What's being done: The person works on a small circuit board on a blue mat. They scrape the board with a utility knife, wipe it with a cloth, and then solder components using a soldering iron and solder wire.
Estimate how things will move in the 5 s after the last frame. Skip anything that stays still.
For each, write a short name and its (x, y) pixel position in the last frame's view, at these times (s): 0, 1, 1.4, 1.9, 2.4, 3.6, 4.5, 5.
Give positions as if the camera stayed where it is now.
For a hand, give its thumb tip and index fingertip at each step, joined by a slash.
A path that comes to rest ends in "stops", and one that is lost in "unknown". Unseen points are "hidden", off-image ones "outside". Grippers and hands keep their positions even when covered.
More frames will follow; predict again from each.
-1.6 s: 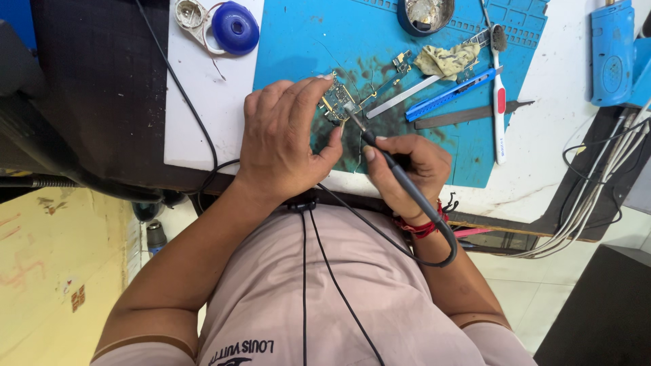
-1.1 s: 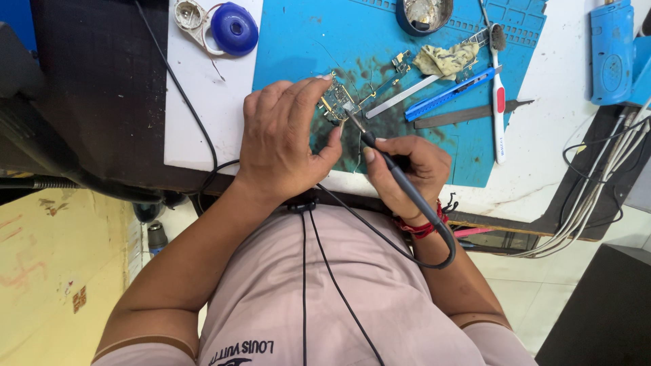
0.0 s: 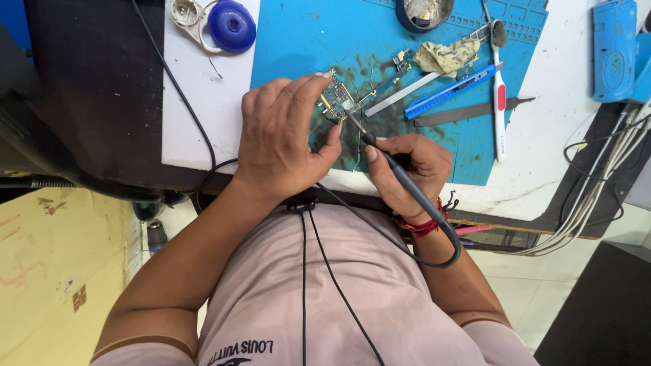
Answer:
small circuit board: (339, 99) (340, 99) (339, 99) (339, 99) (339, 99) (336, 114) (339, 108) (337, 108)
left hand: (334, 131)/(324, 77) (336, 131)/(325, 78) (336, 131)/(324, 77) (335, 130)/(325, 77) (335, 129)/(325, 77) (337, 145)/(328, 99) (341, 140)/(337, 121) (341, 140)/(336, 121)
right hand: (373, 148)/(382, 145) (373, 144)/(384, 138) (371, 145)/(382, 139) (373, 143)/(384, 138) (372, 146)/(383, 142) (383, 140)/(398, 129) (369, 138)/(380, 132) (368, 139)/(379, 132)

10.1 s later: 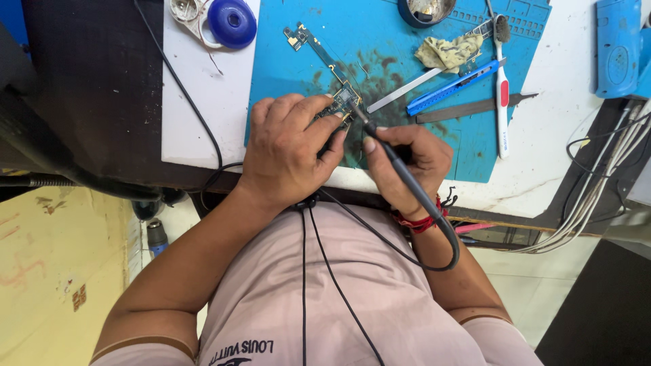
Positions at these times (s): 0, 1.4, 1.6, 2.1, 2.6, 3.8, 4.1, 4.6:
black soldering iron: (396, 161) (395, 156) (395, 155) (394, 150) stops
small circuit board: (340, 105) (352, 90) stops
left hand: (341, 139)/(337, 119) (321, 109)/(319, 90) (324, 113)/(323, 97) (325, 112)/(327, 97) stops
right hand: (374, 138)/(384, 132) (368, 136)/(382, 129) (369, 133)/(381, 127) (366, 131)/(378, 125) stops

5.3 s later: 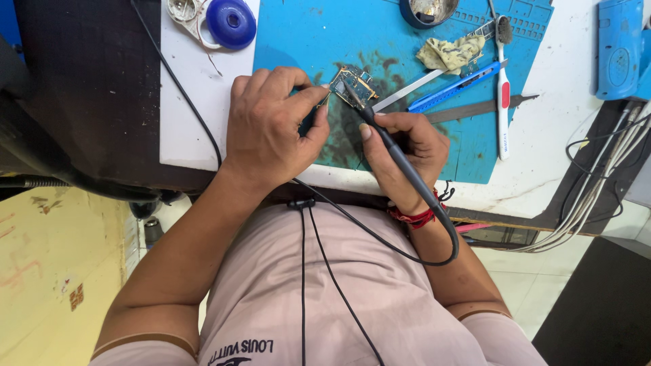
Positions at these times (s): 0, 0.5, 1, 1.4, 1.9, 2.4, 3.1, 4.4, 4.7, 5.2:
black soldering iron: (394, 148) (394, 149) (389, 151) (390, 149) (391, 149) (393, 149) (396, 149) (412, 143) (395, 155) (387, 154)
small circuit board: (353, 87) (354, 88) (354, 87) (353, 87) (354, 86) (353, 86) (353, 87) (348, 79) (344, 81) (343, 78)
left hand: (325, 111)/(325, 92) (325, 112)/(325, 93) (325, 112)/(325, 93) (324, 111)/(325, 93) (324, 111)/(325, 93) (325, 111)/(324, 92) (323, 110)/(323, 94) (346, 104)/(334, 46) (321, 123)/(323, 64) (324, 122)/(328, 63)
right hand: (367, 127)/(379, 120) (367, 127)/(378, 120) (362, 131)/(374, 122) (363, 130)/(373, 123) (365, 129)/(375, 122) (367, 129)/(378, 123) (372, 129)/(382, 125) (391, 121)/(404, 106) (367, 132)/(379, 125) (358, 133)/(370, 126)

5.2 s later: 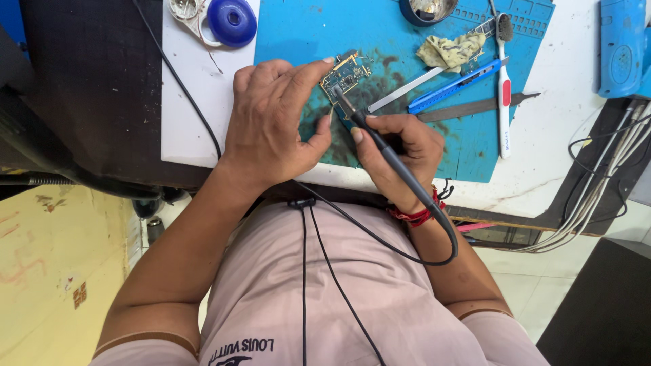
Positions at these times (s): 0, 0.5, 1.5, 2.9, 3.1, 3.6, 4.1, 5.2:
black soldering iron: (388, 151) (394, 150) (403, 144) (382, 150) stops
blue spool of solder wick: (232, 20) (232, 20) (291, 71) (310, 90) (311, 90) (306, 87) (307, 110) (314, 122)
left hand: (325, 119)/(328, 60) (289, 94)/(286, 45) (316, 82)/(289, 52) (329, 90)/(317, 72) (331, 91)/(318, 72) (326, 92)/(313, 54) (335, 113)/(321, 85) (341, 136)/(322, 68)
right hand: (359, 131)/(371, 123) (366, 125)/(379, 118) (380, 121)/(393, 115) (358, 129)/(372, 122) stops

